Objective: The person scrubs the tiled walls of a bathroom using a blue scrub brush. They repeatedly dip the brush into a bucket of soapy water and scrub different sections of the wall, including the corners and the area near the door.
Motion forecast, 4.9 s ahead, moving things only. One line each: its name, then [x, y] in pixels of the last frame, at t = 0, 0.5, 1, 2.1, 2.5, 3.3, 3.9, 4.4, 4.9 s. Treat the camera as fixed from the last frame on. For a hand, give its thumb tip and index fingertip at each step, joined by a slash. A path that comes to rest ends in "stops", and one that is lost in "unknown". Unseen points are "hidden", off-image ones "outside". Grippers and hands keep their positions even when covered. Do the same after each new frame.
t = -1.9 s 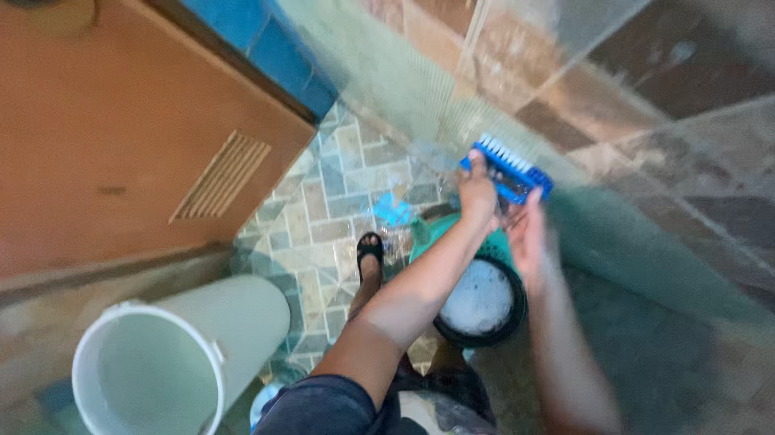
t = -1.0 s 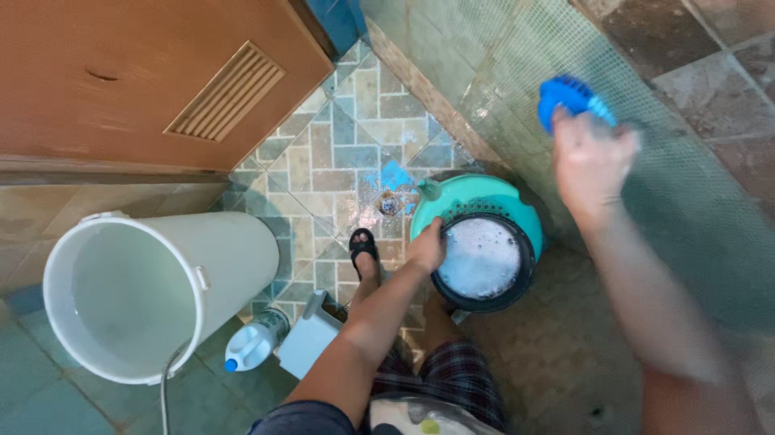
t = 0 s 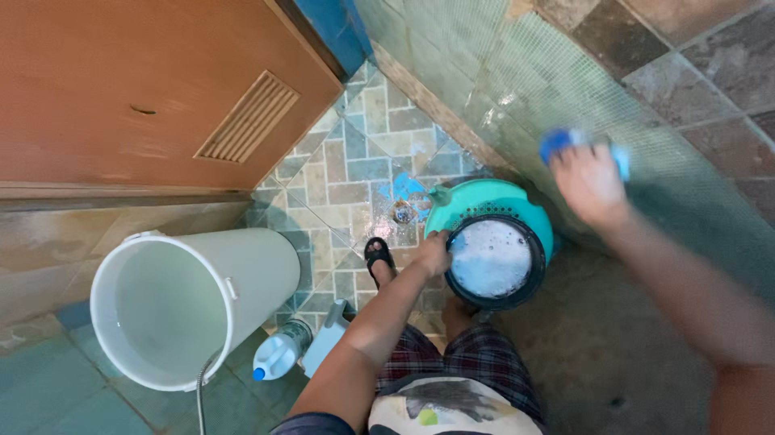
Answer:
blue scrub brush: [581, 152] [583, 131] [498, 39] outside outside outside [412, 42] [409, 55] outside
left hand: [446, 254]/[447, 232] [496, 221]/[485, 199] [463, 38]/[481, 54] outside outside outside [395, 31]/[400, 43] [367, 13]/[376, 19] outside
right hand: [557, 166]/[556, 155] [568, 160]/[557, 137] [475, 66]/[472, 48] [387, 78]/[385, 55] [382, 74]/[380, 56] [367, 54]/[367, 35] [412, 39]/[416, 35] [401, 52]/[409, 55] outside

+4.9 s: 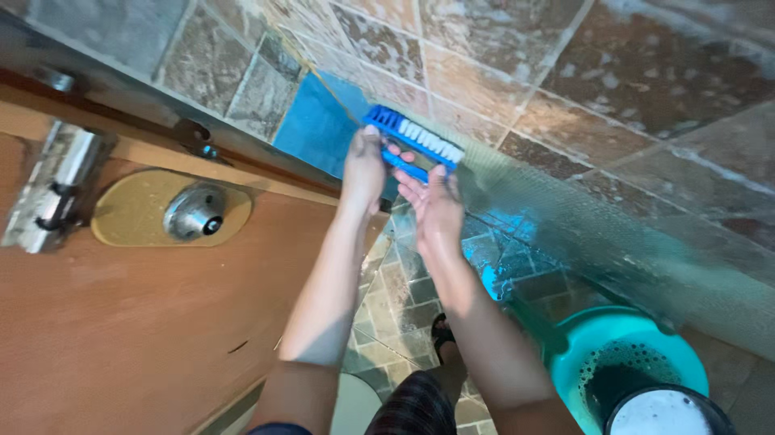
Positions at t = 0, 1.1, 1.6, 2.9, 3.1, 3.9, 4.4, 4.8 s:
blue scrub brush: [412, 143] [448, 187] [448, 180] [546, 248] [593, 243] [607, 241] [721, 387] [660, 408]
left hand: [373, 139]/[388, 146] [421, 170]/[439, 170] [424, 163]/[445, 171] [528, 243]/[535, 249] [552, 234]/[543, 241] [577, 235]/[574, 229] [688, 389]/[666, 375] outside/[652, 432]
right hand: [438, 175]/[429, 168] [509, 284]/[503, 277] [505, 290]/[502, 280] [549, 264]/[546, 256] [594, 264]/[590, 256] [631, 259]/[609, 251] [740, 402]/[730, 388] [653, 424]/[667, 419]

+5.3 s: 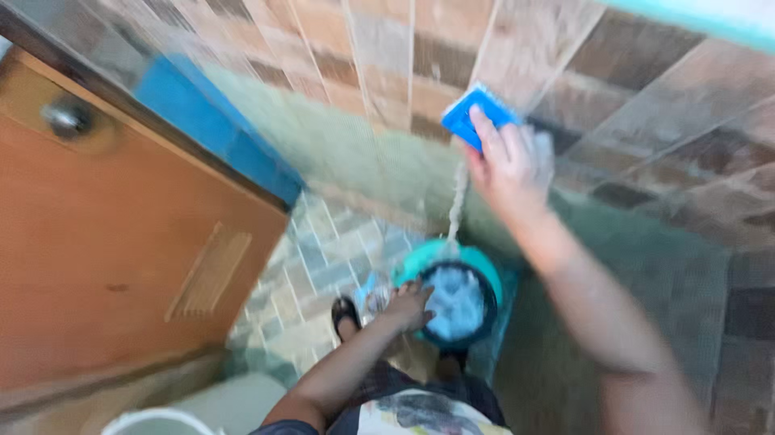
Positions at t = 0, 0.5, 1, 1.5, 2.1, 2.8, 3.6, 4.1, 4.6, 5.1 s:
blue scrub brush: [480, 118] [424, 43] [719, 122] outside [621, 143] outside [762, 102] [652, 186] [610, 211] [527, 173]
left hand: [435, 317]/[433, 286] [414, 163]/[391, 108] [548, 117]/[457, 38] [549, 104]/[455, 37] [582, 126]/[524, 60] [588, 134]/[531, 73] [632, 176]/[612, 99] [564, 183]/[605, 123] [499, 257]/[486, 203] [448, 244]/[433, 195]
right hand: [472, 154]/[479, 122] [433, 59]/[438, 67] [633, 109]/[730, 116] [715, 124]/outside [601, 178]/[635, 163] outside [710, 140]/outside [629, 197]/[639, 173] [588, 221]/[569, 204] [516, 187]/[495, 169]

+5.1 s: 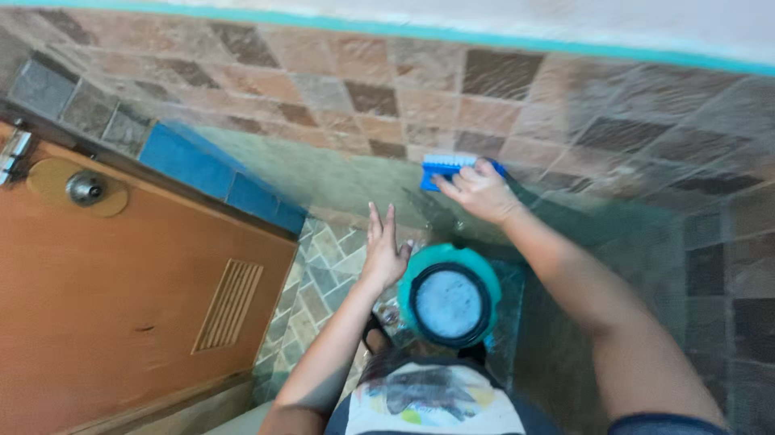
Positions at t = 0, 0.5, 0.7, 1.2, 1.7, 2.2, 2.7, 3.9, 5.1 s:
blue scrub brush: [458, 173] [358, 141] [352, 121] [324, 127] [362, 160] [456, 147] [631, 199] [482, 98] [537, 104]
left hand: [411, 245]/[390, 203] [351, 212]/[325, 170] [337, 217]/[313, 176] [325, 224]/[305, 181] [333, 223]/[312, 182] [409, 201]/[386, 156] [438, 149]/[397, 128] [438, 176]/[396, 135] [423, 174]/[414, 138]
right hand: [452, 186]/[430, 174] [366, 162]/[342, 145] [359, 141]/[354, 131] [334, 147]/[313, 134] [369, 178]/[355, 168] [438, 161]/[463, 151] [567, 190]/[616, 201] [493, 130]/[510, 115] [491, 129]/[533, 111]

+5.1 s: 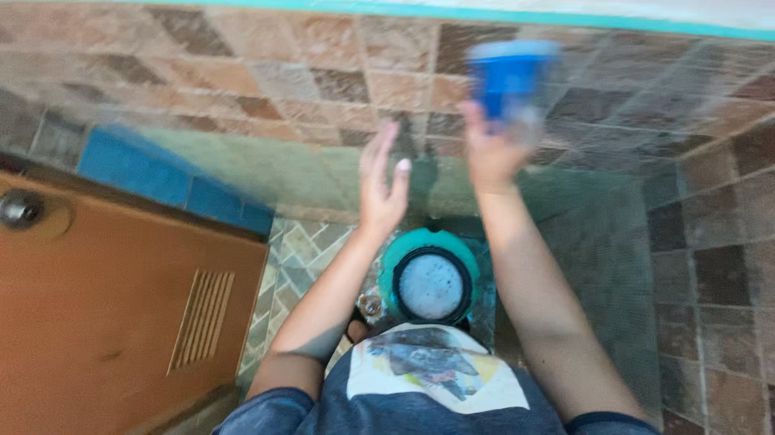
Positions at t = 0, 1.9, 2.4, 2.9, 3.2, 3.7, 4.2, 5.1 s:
blue scrub brush: [510, 80] [163, 50] [172, 49] [186, 51] [117, 55] [47, 45] outside [153, 107]
left hand: [404, 160]/[392, 123] [152, 52]/[155, 39] [203, 57]/[196, 45] [204, 49]/[197, 64] [120, 53]/[118, 58] [49, 55]/[48, 63] outside [149, 107]/[143, 113]
right hand: [467, 108]/[507, 87] [296, 205]/[295, 200] [374, 185]/[374, 182] [403, 183]/[402, 180] [338, 181]/[338, 177] [278, 184]/[279, 180] [254, 183]/[257, 179] [243, 177]/[243, 173]

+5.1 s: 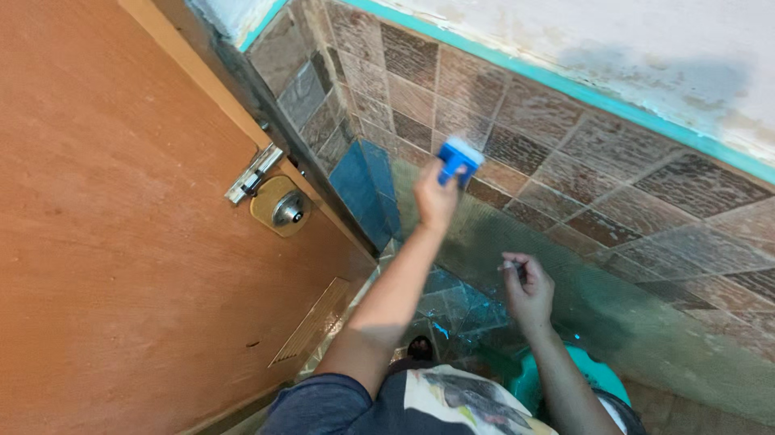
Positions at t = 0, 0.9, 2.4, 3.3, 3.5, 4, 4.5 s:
blue scrub brush: [459, 162] [355, 176] [369, 194] [351, 217] [358, 216] [355, 208] [366, 190]
left hand: [457, 162]/[442, 161] [341, 227]/[337, 206] [315, 228]/[307, 209] [315, 225]/[310, 208] [315, 226]/[308, 209] [315, 222]/[311, 207] [313, 219]/[311, 204]
right hand: [506, 264]/[504, 258] [362, 171]/[363, 171] [372, 179]/[372, 181] [360, 200]/[363, 204] [361, 201]/[364, 206] [358, 192]/[364, 194] [371, 171]/[373, 178]

